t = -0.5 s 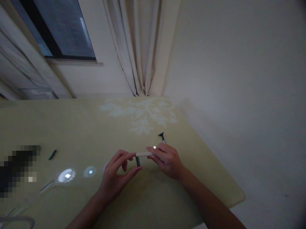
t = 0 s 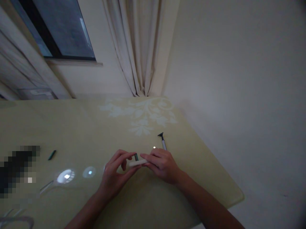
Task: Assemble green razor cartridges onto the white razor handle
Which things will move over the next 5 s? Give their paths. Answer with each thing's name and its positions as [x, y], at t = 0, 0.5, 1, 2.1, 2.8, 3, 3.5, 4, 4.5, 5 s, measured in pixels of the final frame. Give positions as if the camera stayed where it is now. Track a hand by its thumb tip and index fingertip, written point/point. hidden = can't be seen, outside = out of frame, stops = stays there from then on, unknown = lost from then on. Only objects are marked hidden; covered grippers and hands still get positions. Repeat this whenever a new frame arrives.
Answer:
white toothbrush: [144, 162] [146, 158] [148, 156] [148, 156] [148, 156] [145, 162] [148, 155] [144, 161] [149, 154] [147, 157]

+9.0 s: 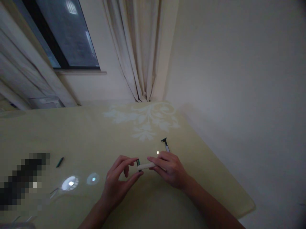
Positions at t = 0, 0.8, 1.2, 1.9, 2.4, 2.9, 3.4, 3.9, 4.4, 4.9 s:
white toothbrush: [152, 165] [150, 167] [150, 164] [147, 167] [153, 160] [145, 171] [152, 162] [147, 167] [153, 160] [147, 165]

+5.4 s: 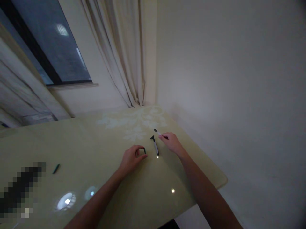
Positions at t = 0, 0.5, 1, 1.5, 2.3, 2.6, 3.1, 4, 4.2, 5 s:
white toothbrush: [163, 137] [162, 145] [162, 148] [163, 147] [151, 152] [135, 156] [123, 158] [122, 155] stops
green razor cartridge: [144, 151] [148, 145] [149, 146] [149, 146] [143, 148] [128, 152] [115, 157] [112, 157] stops
white and black razor handle: [156, 147] [156, 147] [156, 147] [156, 147] [146, 150] [131, 155] [117, 158] [128, 157] [131, 153] [131, 162]
green razor cartridge: [152, 137] [152, 137] [152, 137] [152, 137] [139, 141] [124, 145] [112, 149] [129, 141] [130, 140] [121, 159]
left hand: [146, 154]/[144, 148] [149, 147]/[146, 143] [146, 150]/[146, 148] [133, 170]/[133, 178] [124, 162]/[113, 171] [121, 162]/[120, 158] [119, 161]/[113, 167] [126, 168]/[125, 172] [128, 164]/[125, 164] [125, 167]/[128, 157]
right hand: [159, 136]/[161, 143] [159, 141]/[160, 143] [159, 140]/[159, 141] [166, 137]/[166, 141] [147, 145]/[147, 147] [132, 149]/[132, 150] [121, 153]/[123, 150] [126, 151]/[126, 157] [129, 150]/[128, 158] [130, 158]/[133, 173]

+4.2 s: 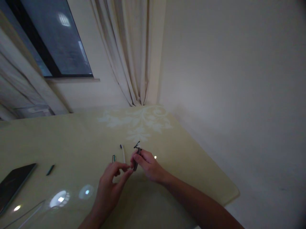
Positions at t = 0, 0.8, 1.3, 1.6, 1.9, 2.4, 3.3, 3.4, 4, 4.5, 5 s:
white and black razor handle: [137, 158] [137, 168] [137, 169] [137, 168] [137, 169] [138, 169] [163, 138] [164, 137] [164, 137] [158, 140] [144, 152]
green razor cartridge: [137, 144] [125, 164] [126, 164] [126, 165] [126, 165] [126, 164] [155, 150] [157, 148] stops
left hand: [131, 169]/[128, 168] [129, 173]/[131, 161] [130, 175]/[131, 162] [129, 176]/[131, 162] [129, 176]/[131, 163] [129, 176]/[131, 162] [156, 153]/[153, 148] [156, 150]/[153, 145] [155, 147]/[153, 142] [117, 158]/[114, 151] [115, 163]/[113, 157]
right hand: [134, 155]/[132, 163] [135, 163]/[137, 180] [135, 165]/[139, 180] [134, 166]/[139, 181] [134, 166]/[140, 180] [134, 166]/[142, 180] [158, 129]/[158, 131] [159, 128]/[160, 131] [160, 130]/[162, 132] [153, 133]/[155, 136] [140, 149]/[143, 153]

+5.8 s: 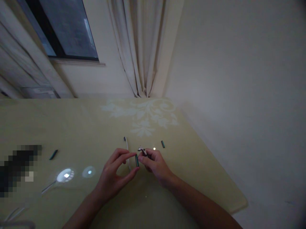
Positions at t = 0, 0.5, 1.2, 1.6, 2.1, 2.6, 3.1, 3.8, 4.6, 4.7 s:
green razor cartridge: [137, 161] [137, 163] [130, 162] [131, 163] [130, 164] [130, 164] [131, 164] [131, 162] [154, 135] [163, 127]
white and black razor handle: [146, 155] [147, 157] [145, 162] [143, 167] [142, 167] [141, 167] [141, 167] [142, 164] [163, 140] [171, 133]
left hand: [135, 165]/[136, 154] [135, 166]/[136, 156] [130, 170]/[133, 156] [129, 172]/[134, 158] [129, 171]/[134, 156] [130, 173]/[132, 158] [133, 175]/[131, 159] [133, 171]/[132, 156] [135, 160]/[130, 162] [137, 161]/[128, 168]
right hand: [138, 156]/[141, 161] [137, 158]/[141, 163] [142, 159]/[139, 174] [139, 166]/[140, 179] [138, 166]/[136, 180] [137, 167]/[135, 180] [137, 168]/[140, 181] [138, 166]/[136, 176] [159, 137]/[158, 140] [166, 130]/[166, 134]

